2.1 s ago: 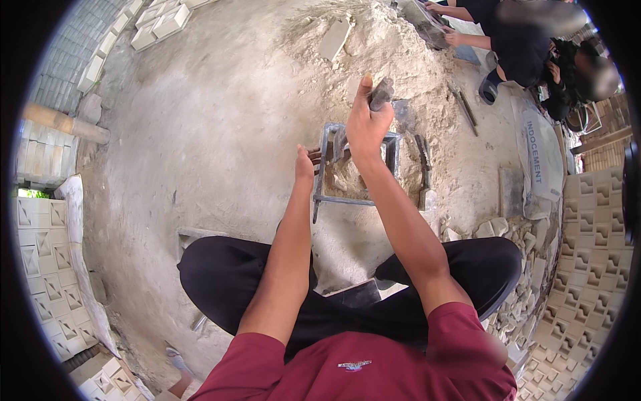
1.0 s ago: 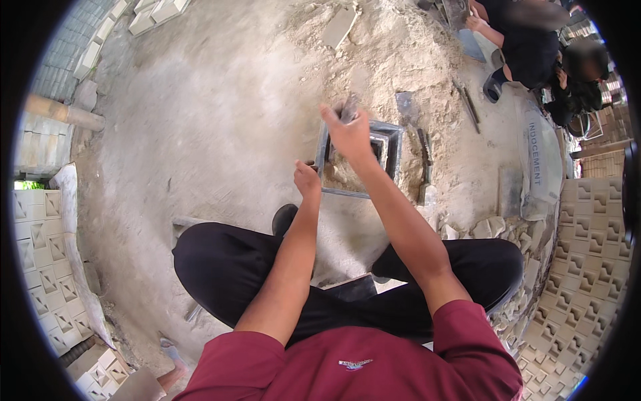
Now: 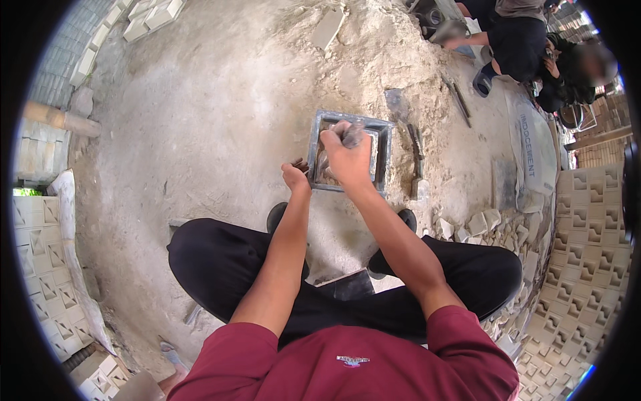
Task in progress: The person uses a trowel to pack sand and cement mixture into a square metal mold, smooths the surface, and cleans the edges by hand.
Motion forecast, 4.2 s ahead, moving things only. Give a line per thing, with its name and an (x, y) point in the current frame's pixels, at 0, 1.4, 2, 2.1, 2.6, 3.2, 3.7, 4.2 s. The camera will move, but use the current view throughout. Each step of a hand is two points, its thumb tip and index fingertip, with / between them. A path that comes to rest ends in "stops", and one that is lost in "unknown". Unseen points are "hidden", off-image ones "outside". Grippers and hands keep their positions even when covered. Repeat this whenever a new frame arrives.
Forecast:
metal tamping tool with flat head: (342, 146) (330, 137) (332, 126) (332, 123) (339, 115) (352, 112) (349, 123) (352, 129)
right hand: (322, 134)/(330, 145) (313, 122)/(319, 135) (317, 107)/(322, 115) (315, 107)/(321, 122) (326, 83)/(331, 103) (356, 85)/(356, 105) (340, 101)/(341, 118) (348, 108)/(347, 118)

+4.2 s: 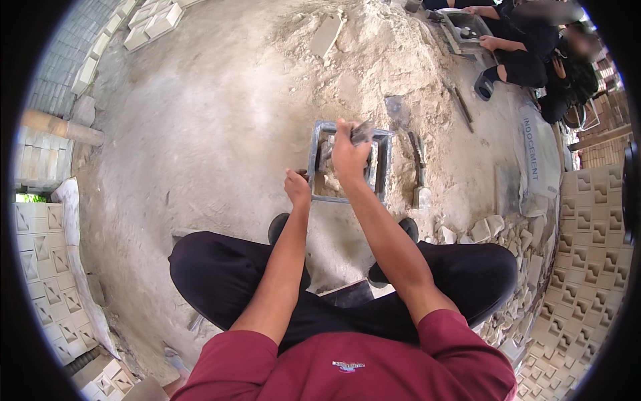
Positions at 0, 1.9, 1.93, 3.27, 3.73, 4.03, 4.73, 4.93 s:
metal tamping tool with flat head: (347, 143) (330, 120) (328, 118) (333, 167) (342, 158) (330, 125) (328, 122) (329, 116)
right hand: (342, 121)/(341, 132) (326, 97)/(329, 107) (324, 96)/(327, 107) (309, 160)/(318, 171) (326, 149)/(334, 162) (317, 111)/(325, 123) (312, 106)/(323, 117) (314, 100)/(324, 111)

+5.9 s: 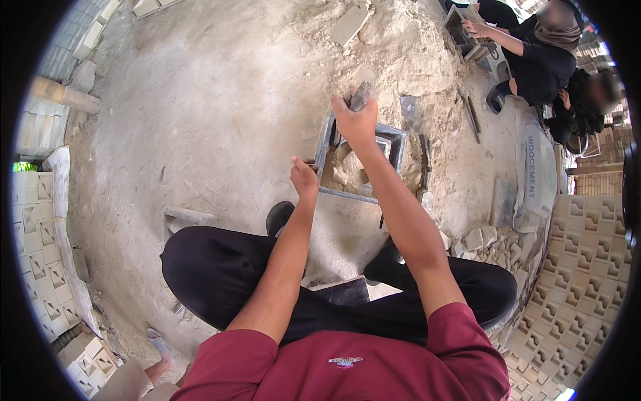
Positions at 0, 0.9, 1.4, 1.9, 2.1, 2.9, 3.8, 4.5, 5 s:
metal tamping tool with flat head: (351, 113) (358, 125) (352, 145) (356, 155) (362, 160) (350, 148) (360, 110) (359, 119) (352, 139)
right hand: (337, 94)/(348, 110) (347, 111)/(356, 125) (339, 129)/(346, 143) (342, 141)/(349, 154) (342, 140)/(349, 155) (336, 130)/(343, 144) (346, 95)/(355, 106) (347, 105)/(357, 117) (339, 124)/(347, 136)

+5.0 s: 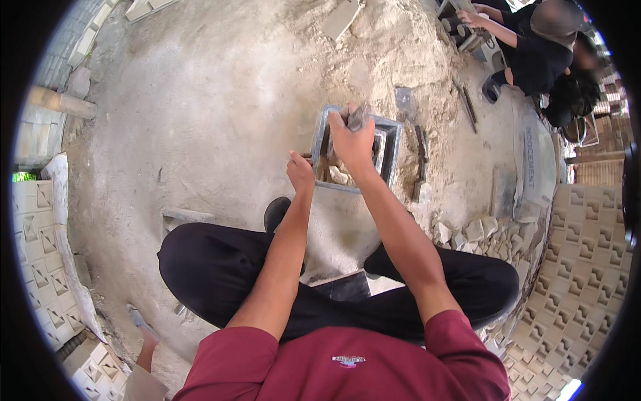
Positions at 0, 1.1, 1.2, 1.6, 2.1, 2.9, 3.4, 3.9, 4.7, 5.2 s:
metal tamping tool with flat head: (347, 131) (395, 131) (422, 133) (446, 151) (447, 151) (456, 141) (415, 147) (404, 155) stops
left hand: (291, 150)/(309, 159) (289, 144)/(295, 147) (311, 147)/(308, 145) (331, 179)/(335, 168) (324, 175)/(333, 168) (408, 121)/(402, 113) (386, 120)/(386, 117) (366, 131)/(367, 126) (350, 163)/(341, 148) (347, 151)/(337, 145)
right hand: (333, 117)/(341, 129) (364, 87)/(375, 104) (389, 70)/(398, 93) (401, 107)/(413, 131) (406, 117)/(414, 138) (435, 87)/(436, 112) (405, 104)/(396, 119) (400, 124)/(401, 123) (367, 149)/(363, 143) (362, 138)/(360, 151)

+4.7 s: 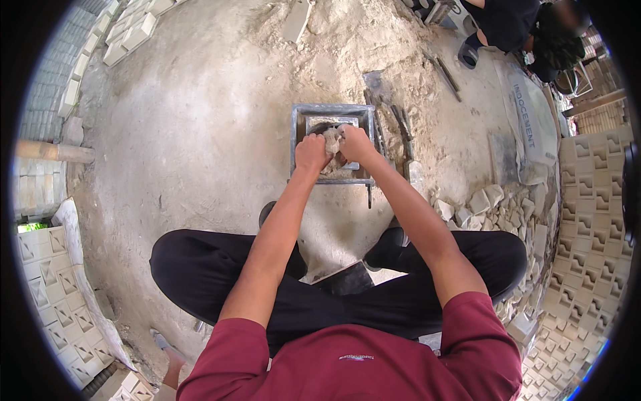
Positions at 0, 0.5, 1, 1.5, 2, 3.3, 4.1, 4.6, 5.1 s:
metal tamping tool with flat head: (380, 135) (380, 135) (380, 135) (380, 135) (380, 135) (380, 135) (380, 135) (372, 140) (397, 134)
left hand: (330, 157)/(319, 145) (324, 146)/(314, 142) (322, 147)/(314, 144) (311, 164)/(309, 155) (305, 167)/(310, 156) (331, 155)/(318, 140) (347, 128)/(346, 120) (363, 123)/(359, 113) (341, 117)/(341, 107)
right hand: (344, 140)/(339, 135) (334, 130)/(337, 143) (341, 125)/(337, 140) (336, 142)/(341, 138) (326, 166)/(329, 162) (340, 140)/(338, 139) (379, 123)/(385, 129) (367, 134)/(377, 129) (383, 126)/(391, 128)

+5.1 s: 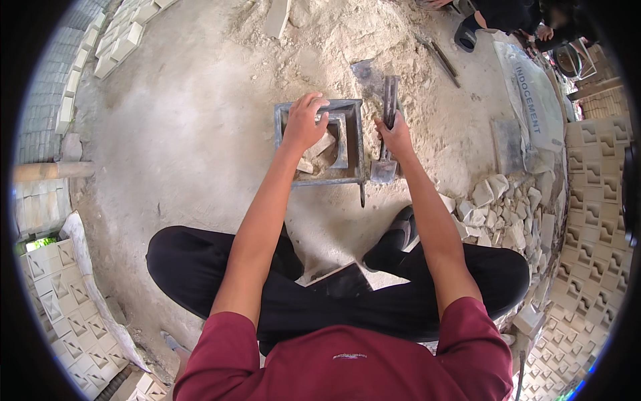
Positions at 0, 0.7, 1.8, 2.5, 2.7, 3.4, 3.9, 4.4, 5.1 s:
metal tamping tool with flat head: (388, 128) (363, 157) (321, 152) (330, 147) (327, 146) (319, 155) (322, 162) (323, 169) (320, 178)
left hand: (326, 114)/(325, 104) (324, 118)/(322, 106) (285, 137)/(272, 126) stops
right hand: (374, 120)/(383, 121) (351, 106)/(358, 112) (318, 141)/(328, 155) (329, 150)/(340, 165) (331, 146)/(340, 162) (338, 140)/(346, 158) (329, 149)/(337, 168) (328, 156)/(337, 175) (329, 162)/(338, 177)

